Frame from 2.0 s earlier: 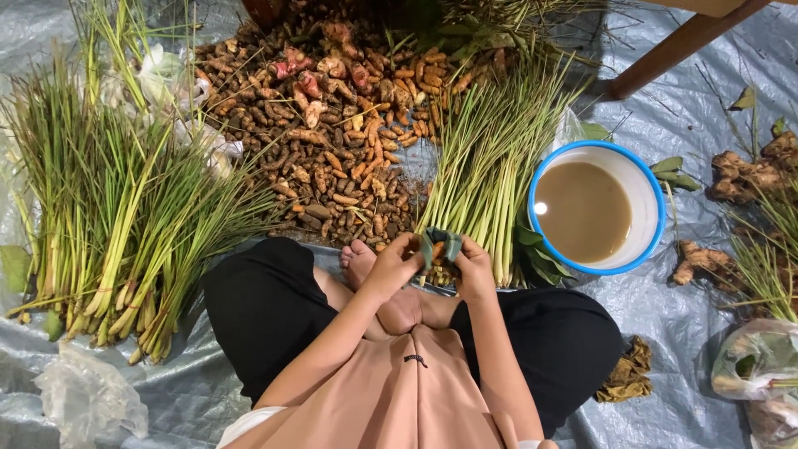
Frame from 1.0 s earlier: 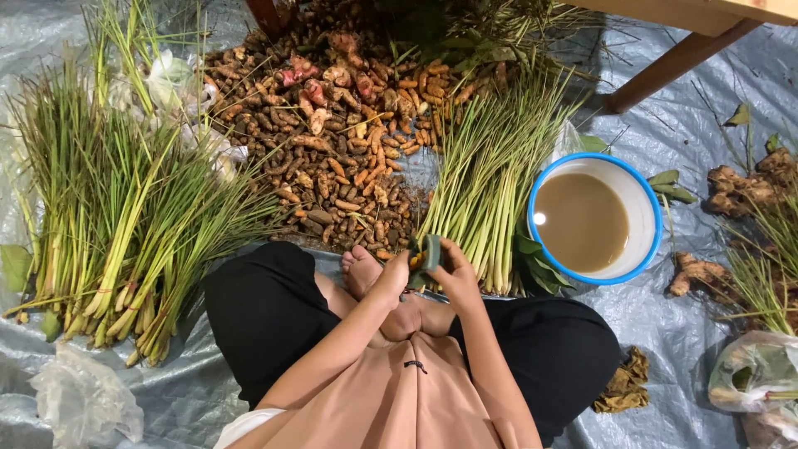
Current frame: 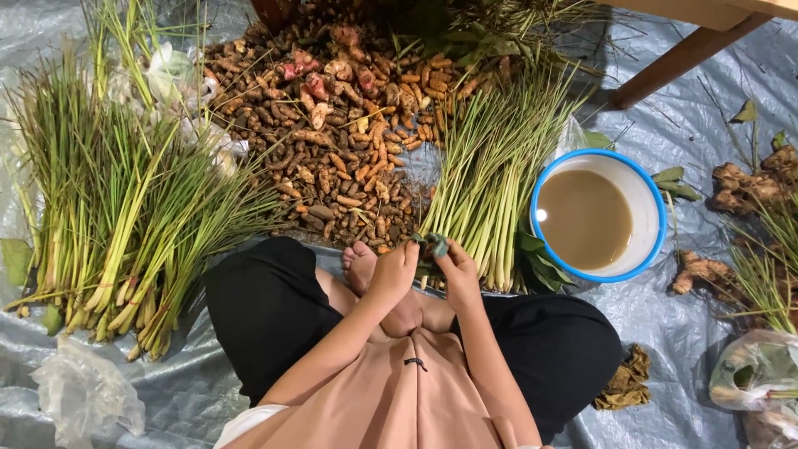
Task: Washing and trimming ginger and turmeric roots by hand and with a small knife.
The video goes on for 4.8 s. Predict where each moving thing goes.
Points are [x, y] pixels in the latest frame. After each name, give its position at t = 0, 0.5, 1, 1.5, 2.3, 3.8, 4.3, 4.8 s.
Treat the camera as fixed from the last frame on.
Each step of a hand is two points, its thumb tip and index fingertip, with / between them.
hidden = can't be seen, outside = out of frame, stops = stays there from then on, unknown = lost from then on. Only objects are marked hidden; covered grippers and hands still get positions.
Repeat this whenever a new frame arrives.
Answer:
dark green cloth: [434, 247] [430, 258] [428, 262] [423, 245] [418, 295] [414, 249] stops
bright orange turmeric root: [429, 249] [427, 252] [426, 251] [444, 248] [420, 251] outside hidden hidden
left hand: [416, 243]/[416, 254] [408, 241]/[416, 261] [410, 240]/[416, 247] [420, 248]/[427, 247] [420, 237]/[415, 248] [408, 235]/[420, 237] [418, 229]/[422, 236] [402, 247]/[405, 240]
right hand: [437, 247]/[434, 239] [443, 253]/[438, 254] [473, 255]/[467, 234] [440, 253]/[441, 243] [422, 254]/[421, 242] outside [425, 197]/[422, 182] [446, 259]/[446, 262]

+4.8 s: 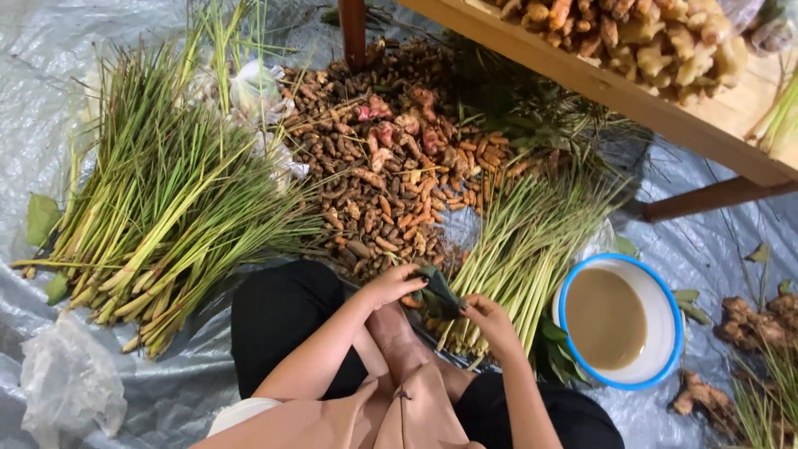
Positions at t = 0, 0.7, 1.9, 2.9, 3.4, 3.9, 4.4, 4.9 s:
dark green cloth: [438, 293] [453, 303] [500, 301] [489, 298] stops
left hand: [425, 284]/[429, 278] [425, 289]/[427, 277] [472, 303]/[475, 266] [520, 297]/[537, 292] [554, 308]/[558, 299] stops
right hand: [465, 308]/[464, 311] [472, 317]/[470, 308] [585, 326]/[605, 316] [569, 311]/[573, 299] [568, 308]/[573, 299] [573, 312]/[568, 311] [559, 315]/[562, 302] [555, 312]/[554, 306]

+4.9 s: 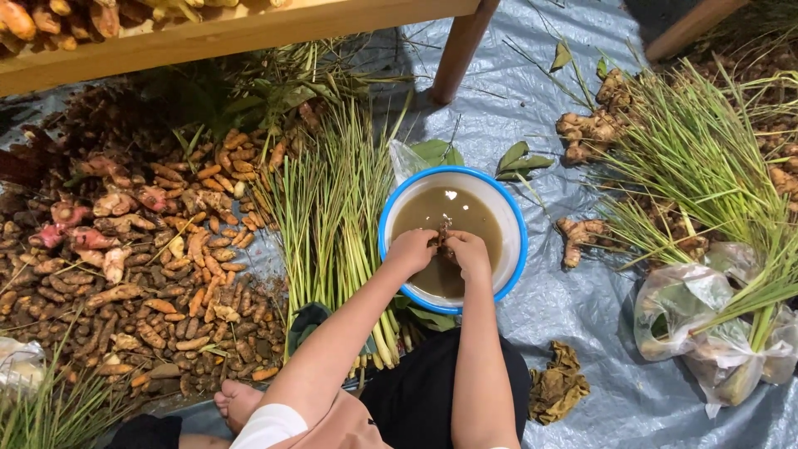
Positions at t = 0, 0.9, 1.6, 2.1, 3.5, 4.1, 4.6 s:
left hand: [435, 248]/[436, 238] [431, 245]/[432, 239] [426, 258]/[428, 253] [428, 251]/[432, 246] [425, 224]/[427, 236] [426, 233]/[434, 232] [428, 254]/[430, 247]

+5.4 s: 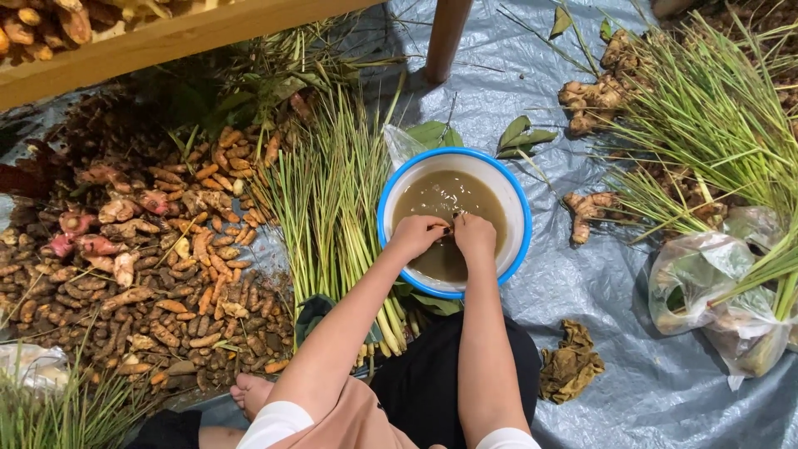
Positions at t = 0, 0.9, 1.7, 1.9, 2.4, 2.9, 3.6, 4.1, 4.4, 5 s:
left hand: [441, 232]/[444, 227] [434, 231]/[441, 226] [434, 230]/[440, 219] [435, 232]/[444, 223] [438, 227]/[439, 229] [438, 234]/[433, 229] [438, 228]/[437, 222] [426, 219]/[426, 228] [438, 223]/[435, 230] [432, 225]/[439, 219]
right hand: [459, 218]/[460, 227] [462, 220]/[461, 218] [451, 222]/[450, 220] [454, 216]/[449, 226] [453, 213]/[452, 217] [459, 224]/[455, 229] [451, 214]/[451, 204] [451, 220]/[448, 215] stops

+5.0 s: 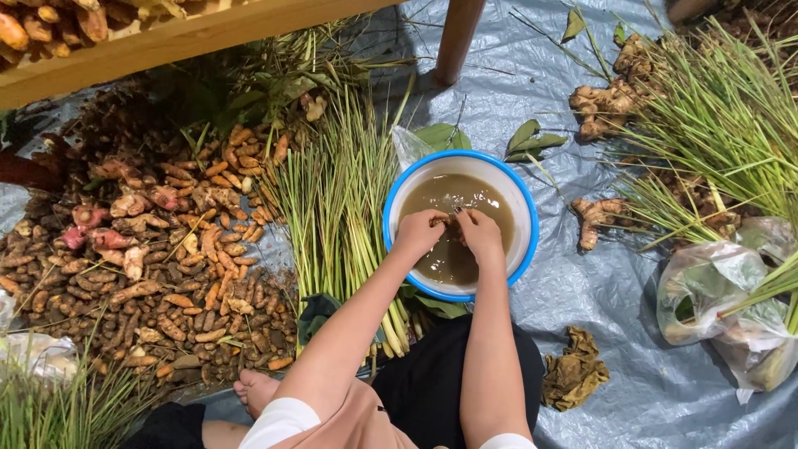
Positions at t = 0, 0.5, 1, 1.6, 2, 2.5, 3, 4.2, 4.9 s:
right hand: [458, 213]/[457, 218] [453, 232]/[452, 229] [457, 223]/[454, 228] [482, 222]/[487, 213] [452, 221]/[454, 199] [453, 216]/[450, 212] [457, 220]/[455, 212] [455, 216]/[447, 211] [456, 222]/[451, 206]

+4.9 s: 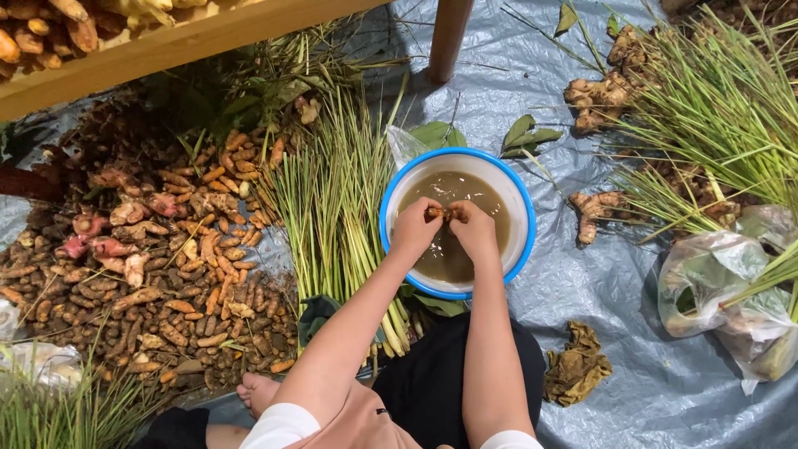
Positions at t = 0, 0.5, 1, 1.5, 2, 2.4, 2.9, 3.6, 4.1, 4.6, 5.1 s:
muddy orange turmeric root: [444, 213] [449, 219] [448, 218] [445, 227] [444, 219] [443, 215] [451, 212] [446, 222] [452, 227] [441, 223] [444, 217]
left hand: [441, 218]/[440, 210] [442, 225]/[450, 215] [439, 224]/[445, 213] [436, 220]/[439, 208] [432, 213]/[438, 222] [434, 208]/[437, 217] [434, 216]/[443, 196] [438, 216]/[443, 215] [444, 226]/[450, 223] [426, 216]/[430, 221] [429, 212]/[440, 213]
right hand: [454, 224]/[449, 209] [455, 223]/[451, 219] [450, 230]/[450, 221] [451, 226]/[448, 225] [460, 211]/[451, 207] [452, 209]/[450, 210] [469, 206]/[461, 209] [451, 215]/[448, 213] [476, 205]/[474, 216] [472, 223]/[462, 204] [461, 218]/[458, 214]

